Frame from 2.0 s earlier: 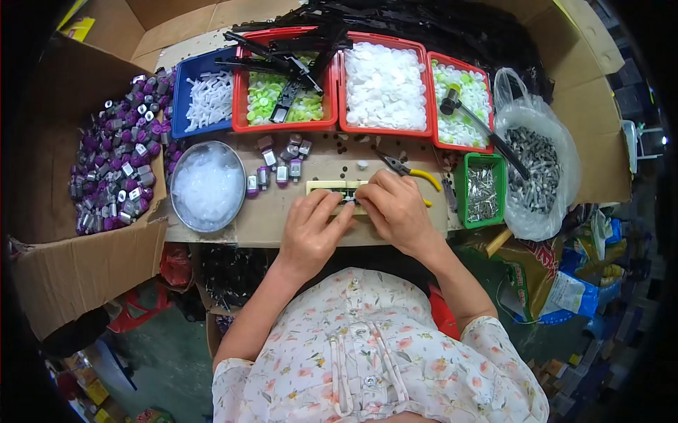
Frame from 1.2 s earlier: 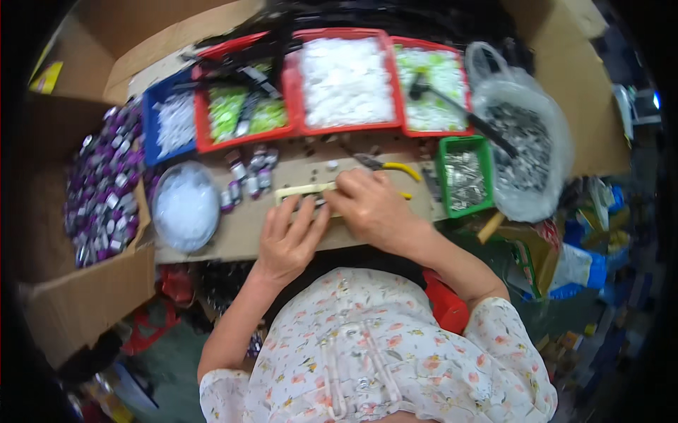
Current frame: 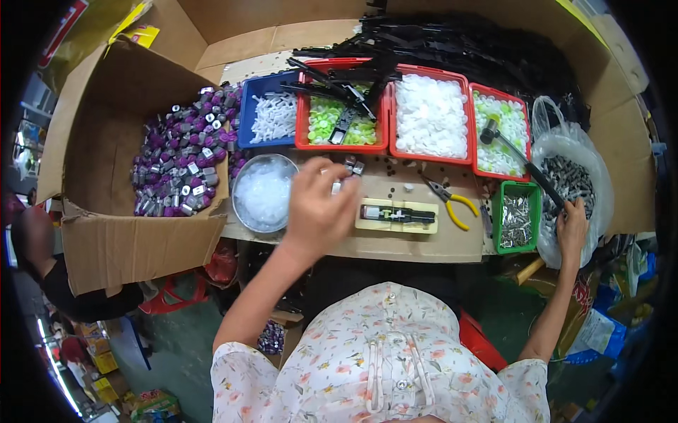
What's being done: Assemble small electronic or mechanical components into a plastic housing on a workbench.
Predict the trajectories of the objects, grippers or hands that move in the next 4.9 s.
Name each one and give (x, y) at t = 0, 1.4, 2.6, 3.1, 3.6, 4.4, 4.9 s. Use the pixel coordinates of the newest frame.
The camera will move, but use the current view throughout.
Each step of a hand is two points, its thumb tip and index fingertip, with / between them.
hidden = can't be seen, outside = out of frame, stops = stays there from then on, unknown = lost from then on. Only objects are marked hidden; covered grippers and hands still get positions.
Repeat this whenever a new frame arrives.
small white plastic stick: hidden (264, 156) (352, 196) (388, 210) (383, 205) (397, 216) (393, 216)
small gray part: hidden (583, 198) (408, 216) (408, 215) (399, 212) (417, 215) (412, 215)
left hand: (355, 196)/(354, 181) (257, 150)/(257, 137) (345, 200)/(343, 184) (376, 205)/(374, 190) (380, 212)/(380, 195) (390, 224)/(396, 202) (388, 223)/(394, 205)
right hand: (564, 213)/(568, 206) (580, 196)/(581, 188) (416, 222)/(411, 209) (423, 226)/(421, 214) (413, 231)/(413, 211) (429, 230)/(431, 213) (423, 231)/(425, 214)

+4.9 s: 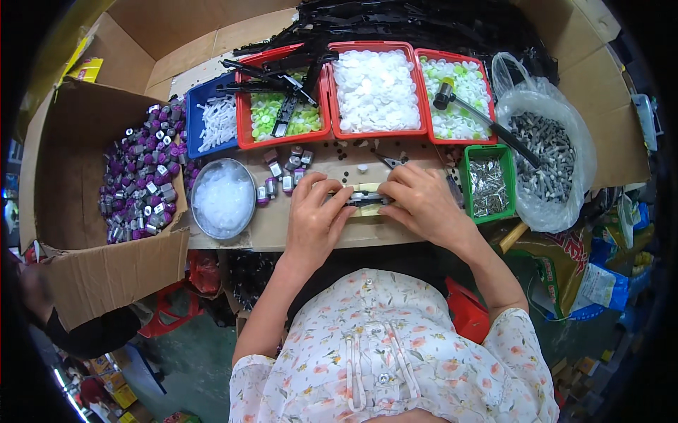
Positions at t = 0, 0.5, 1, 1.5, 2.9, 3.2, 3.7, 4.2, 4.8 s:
small hammer with black handle: (486, 122) (486, 122) (486, 122) (486, 122) (486, 122) (486, 122) (486, 122) (483, 115) (438, 212)
left hand: (348, 209)/(350, 190) (356, 203)/(359, 192) (349, 204)/(349, 190) (330, 200)/(329, 185) (299, 205)/(287, 185) (307, 208)/(298, 189) (357, 213)/(358, 194) (350, 207)/(355, 195) (352, 208)/(358, 193)
right hand: (387, 212)/(385, 194) (389, 208)/(389, 192) (432, 75)/(428, 62) (425, 36)/(424, 25) (368, 211)/(369, 190) (367, 210)/(367, 189) (371, 207)/(368, 187) (488, 120)/(488, 111) (436, 218)/(432, 194)

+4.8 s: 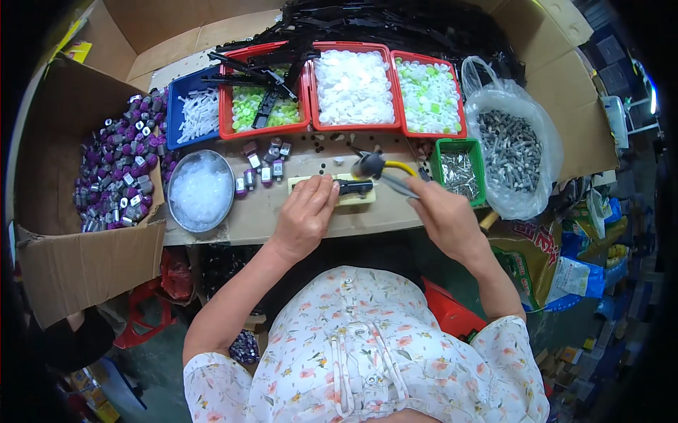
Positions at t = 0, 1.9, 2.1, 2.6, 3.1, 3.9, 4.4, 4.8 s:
small hammer with black handle: (415, 196) (413, 193) (379, 195) (395, 194) (398, 213) (457, 138) (458, 117) (458, 117)
black plastic housing: hidden hidden hidden hidden hidden hidden (331, 173) (302, 190)
black plastic housing cover: (339, 187) (339, 187) (339, 187) (339, 187) (339, 187) (339, 187) (331, 170) (301, 185)
left hand: (328, 200)/(335, 184) (341, 216)/(342, 197) (342, 216)/(344, 196) (329, 211)/(334, 196) (330, 206)/(329, 190) (326, 202)/(325, 189) (331, 185)/(324, 162) (309, 173)/(311, 154)
right hand: (412, 205)/(407, 183) (393, 200)/(386, 170) (376, 201)/(365, 173) (393, 199)/(384, 175) (394, 218)/(383, 195) (449, 141)/(448, 124) (404, 182)/(409, 166) (401, 187)/(401, 177)

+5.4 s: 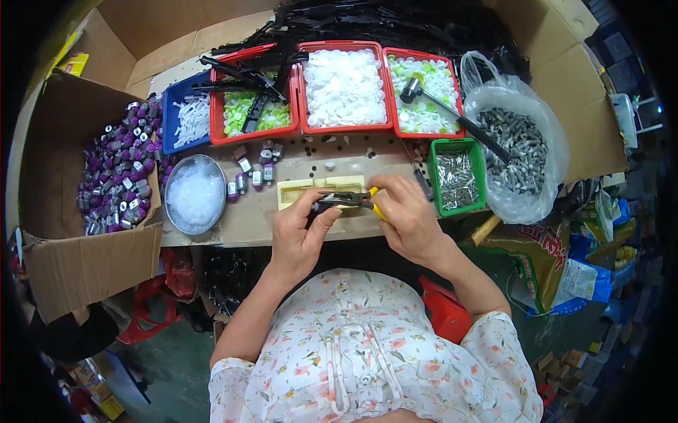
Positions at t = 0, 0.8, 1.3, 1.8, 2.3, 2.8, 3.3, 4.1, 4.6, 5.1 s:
yellow-handled pliers: (366, 200) (361, 243) (370, 170) stops
black plastic housing: (315, 210) (311, 260) hidden hidden hidden hidden hidden hidden hidden hidden
black plastic housing cover: (316, 207) (310, 257) hidden hidden hidden hidden hidden hidden hidden hidden
black plastic housing: hidden hidden hidden (275, 59) (316, 171) (316, 192) stops
small purple and silver motor: hidden hidden hidden hidden hidden hidden hidden (265, 164) (277, 166) (285, 194)
left hand: (336, 207)/(329, 197) (316, 278)/(328, 282) (245, 285)/(240, 274) (261, 274)/(256, 260) (280, 262)/(278, 245) (297, 217)/(301, 199) (294, 213)/(293, 196) (274, 176)/(265, 152) (285, 178)/(279, 156) (280, 199)/(277, 183)
right hand: (386, 213)/(378, 203) (380, 237)/(382, 233) (386, 184)/(382, 167) (301, 75)/(294, 69) (350, 177)/(341, 171) (345, 208)/(335, 199) (282, 167)/(273, 156) (276, 161)/(281, 160) (287, 156)/(294, 157) (306, 203)/(304, 186)

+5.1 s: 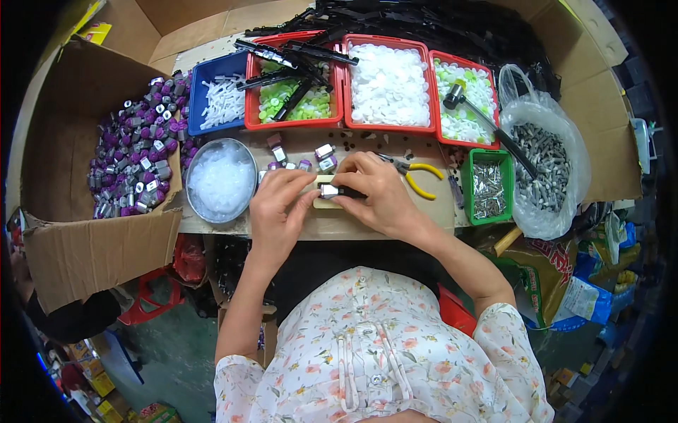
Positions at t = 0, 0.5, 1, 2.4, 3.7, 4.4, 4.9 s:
small green gear: hidden hidden hidden (345, 158) (366, 189) (359, 213) (352, 194)
thin metal pin: hidden hidden hidden (378, 172) hidden (362, 206) (353, 188)
left hand: (315, 193)/(313, 176) (329, 207)/(331, 190) (329, 209)/(330, 191) (341, 161)/(342, 144) (353, 191)/(357, 185) (359, 218)/(357, 193) (337, 212)/(333, 186)
right hand: (340, 200)/(340, 182) (341, 199)/(338, 181) (483, 181)/(485, 172) (390, 175)/(388, 166) (379, 199)/(377, 190) (370, 214)/(373, 204) (361, 196)/(362, 189)

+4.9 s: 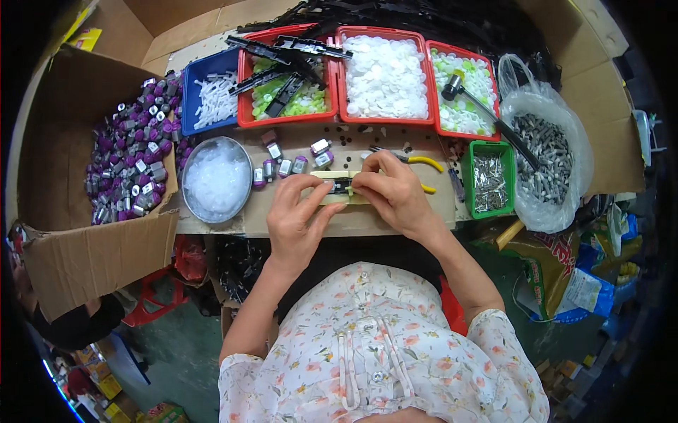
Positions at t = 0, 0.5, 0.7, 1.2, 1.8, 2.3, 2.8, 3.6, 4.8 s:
thin metal pin: hidden hidden hidden hidden hidden hidden (476, 161) (381, 147) (375, 160)
left hand: (335, 207)/(330, 182) (340, 208)/(342, 191) (340, 208)/(343, 192) (341, 205)/(343, 190) (344, 182)/(343, 170) (373, 116)/(376, 110) (377, 96)/(374, 97) (365, 146)/(365, 142) (357, 166)/(357, 155)
right hand: (359, 191)/(360, 184) (356, 186)/(354, 177) (355, 186)/(354, 178) (366, 184)/(366, 175) (484, 174)/(487, 173) (483, 172)/(485, 168) (482, 167)/(481, 157) (392, 158)/(388, 135) (385, 172)/(380, 143)

